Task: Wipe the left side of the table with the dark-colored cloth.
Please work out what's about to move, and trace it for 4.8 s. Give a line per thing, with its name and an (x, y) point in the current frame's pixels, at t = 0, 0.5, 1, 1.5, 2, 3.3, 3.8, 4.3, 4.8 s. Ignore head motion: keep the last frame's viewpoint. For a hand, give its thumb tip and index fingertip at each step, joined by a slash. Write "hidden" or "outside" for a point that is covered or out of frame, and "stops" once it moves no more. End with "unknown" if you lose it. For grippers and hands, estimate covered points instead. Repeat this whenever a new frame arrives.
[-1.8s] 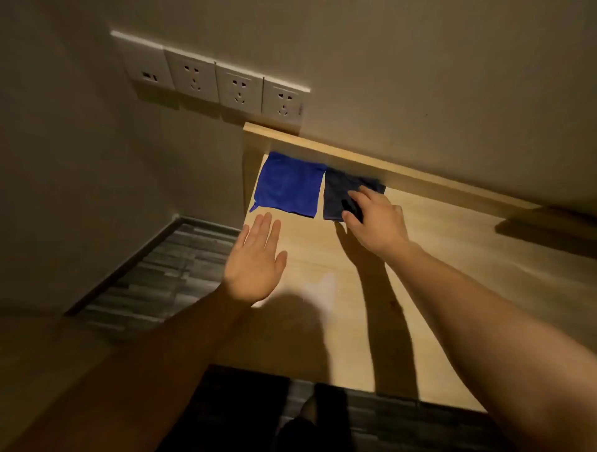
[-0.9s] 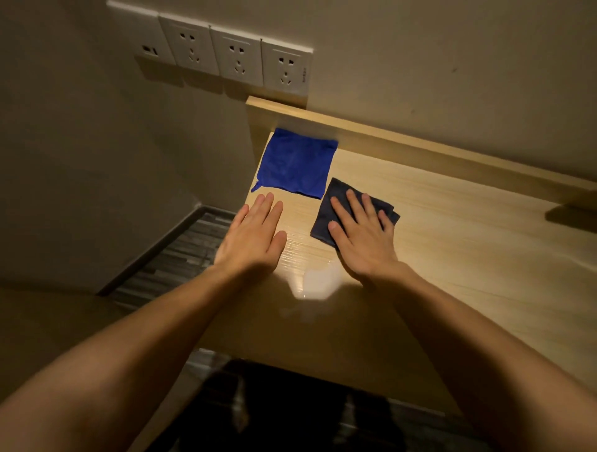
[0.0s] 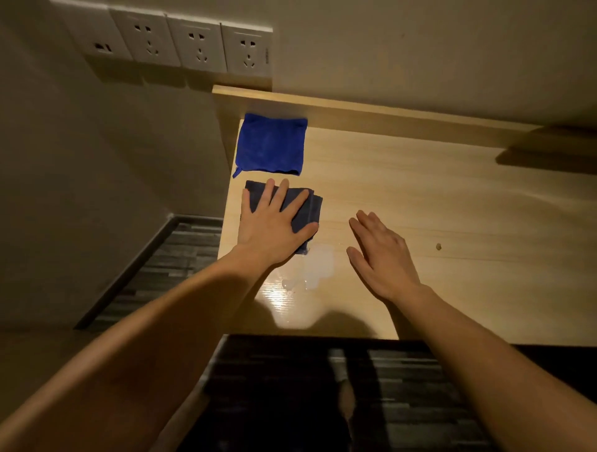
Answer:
dark gray cloth: (283, 214) (278, 235) (275, 285) (309, 325) (355, 160) (333, 275) (347, 318) (396, 162) (397, 153)
left hand: (313, 219)/(304, 189) (303, 240)/(293, 206) (290, 293)/(282, 260) (307, 323)/(311, 303) (366, 154)/(363, 148) (359, 289)/(343, 250) (359, 333)/(353, 306) (407, 165)/(402, 153) (383, 164)/(369, 141)
right hand: (352, 246)/(355, 220) (353, 246)/(355, 219) (355, 247)/(357, 220) (403, 263)/(420, 227) (400, 265)/(416, 227) (402, 267)/(418, 227) (403, 266)/(418, 227) (400, 264)/(414, 225) (400, 264)/(411, 237)

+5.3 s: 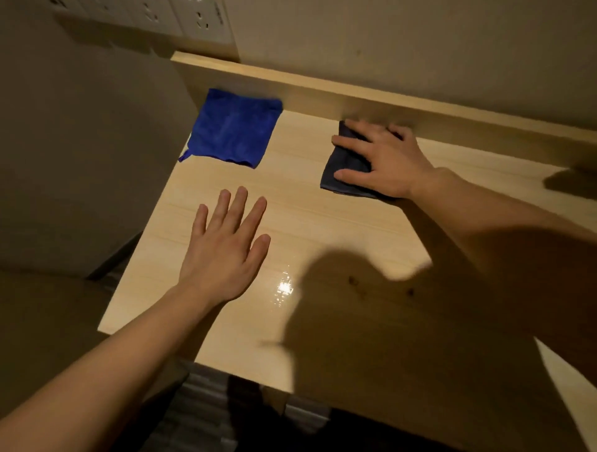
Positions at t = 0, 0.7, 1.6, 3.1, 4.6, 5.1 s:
dark gray cloth: (362, 162) (354, 218) (311, 373) (412, 213) (421, 382) (479, 182)
left hand: (262, 232)/(258, 197) (266, 229)/(259, 194) (265, 247)/(263, 209) (313, 260)/(304, 215) (398, 277)/(385, 229) (404, 277)/(383, 229)
right hand: (335, 172)/(334, 140) (322, 236)/(322, 197) (301, 391)/(287, 360) (398, 226)/(382, 202) (433, 385)/(414, 349) (485, 180)/(468, 163)

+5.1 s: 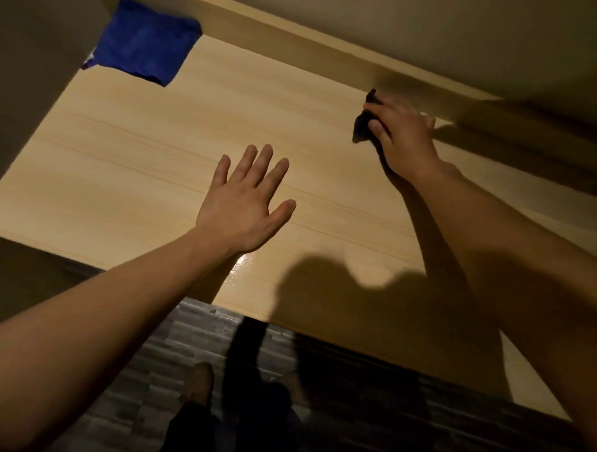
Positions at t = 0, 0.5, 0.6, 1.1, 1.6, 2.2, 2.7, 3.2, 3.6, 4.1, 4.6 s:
dark gray cloth: (373, 123) (377, 138) (370, 157) (335, 262) (315, 319) (350, 301) (438, 130) (434, 131) (428, 171) (401, 286) (351, 340)
left hand: (291, 197)/(281, 155) (291, 196)/(281, 154) (292, 196)/(282, 154) (293, 199)/(283, 157) (330, 213)/(325, 167) stops
right hand: (376, 120)/(366, 105) (359, 146)/(354, 125) (353, 166)/(347, 143) (312, 284)/(308, 249) (308, 352)/(293, 332) (364, 282)/(355, 274) (412, 146)/(419, 118) (429, 142)/(419, 119) (426, 181)/(414, 160) (395, 305)/(385, 278) (363, 353)/(349, 340)

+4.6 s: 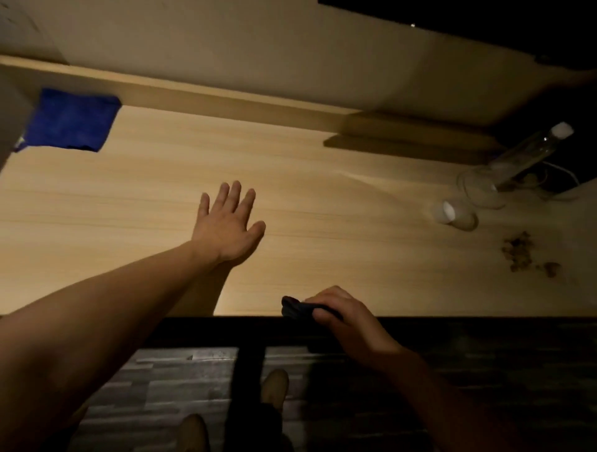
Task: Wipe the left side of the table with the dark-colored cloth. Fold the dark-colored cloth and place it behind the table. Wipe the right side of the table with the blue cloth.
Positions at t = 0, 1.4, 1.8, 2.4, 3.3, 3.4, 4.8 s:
dark gray cloth: (306, 309) (162, 130) stops
blue cloth: (72, 120) (79, 122) (63, 136) (34, 221) (62, 210) (80, 169) (152, 287)
left hand: (263, 217)/(251, 187) (102, 125)/(98, 101) (94, 143)/(98, 114) (63, 225)/(65, 190) (60, 197)/(74, 212) (81, 162)/(92, 177) (154, 291)/(163, 274)
right hand: (313, 311)/(300, 304) (154, 189)/(187, 165) (154, 187)/(187, 164) (153, 198)/(184, 165) (178, 226)/(204, 194) stops

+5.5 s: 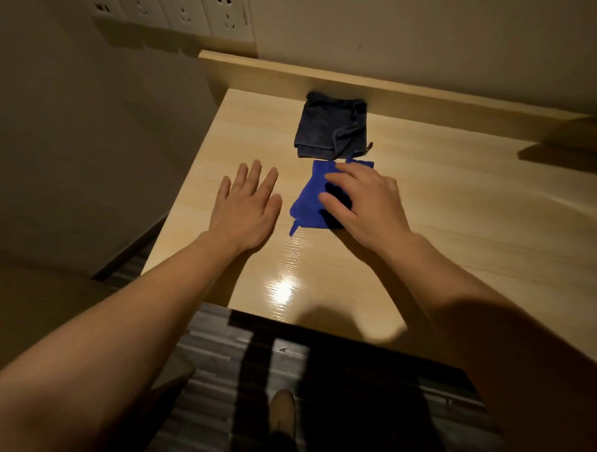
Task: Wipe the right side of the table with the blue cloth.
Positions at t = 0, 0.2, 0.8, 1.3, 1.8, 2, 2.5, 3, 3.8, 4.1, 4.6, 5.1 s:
blue cloth: (331, 195) (329, 182) (338, 254) (341, 315) (394, 143) (397, 145) (402, 169) (395, 256) (461, 225) (454, 147) (460, 172) (463, 266)
left hand: (278, 192)/(273, 166) (277, 194)/(272, 166) (278, 195)/(272, 166) (324, 213)/(315, 184) (335, 219)/(313, 183) (335, 218)/(313, 183) (336, 218)/(314, 183) (335, 219)/(313, 183) (384, 222)/(363, 186) stops
right hand: (324, 192)/(330, 175) (296, 202)/(310, 165) (304, 275)/(310, 235) (326, 332)/(330, 311) (391, 145)/(397, 133) (386, 136)/(384, 123) (375, 176)/(378, 149) (370, 265)/(369, 229) (459, 216)/(447, 233) (438, 149)/(436, 133) (432, 182)/(431, 155) (439, 278)/(434, 244)

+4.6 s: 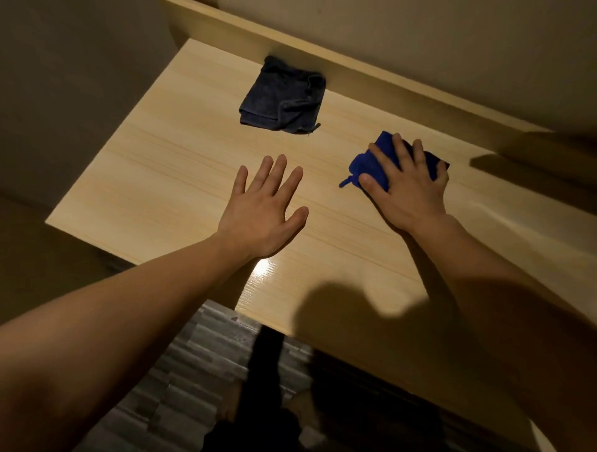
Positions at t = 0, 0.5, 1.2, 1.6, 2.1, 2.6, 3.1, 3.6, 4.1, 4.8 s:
blue cloth: (396, 168) (367, 262) (393, 289) (440, 162) (442, 175) (417, 284) (401, 338) (493, 211) (493, 173) (483, 261)
left hand: (304, 204)/(296, 163) (303, 203)/(295, 163) (346, 228)/(339, 188) stops
right hand: (363, 172)/(375, 146) (341, 270)/(348, 236) (392, 285)/(374, 282) (436, 160)/(442, 152) (416, 180)/(426, 154) (389, 296)/(397, 258) (383, 351)/(385, 320) (492, 218)/(493, 196) (475, 178)/(480, 163) (459, 267)/(462, 236)

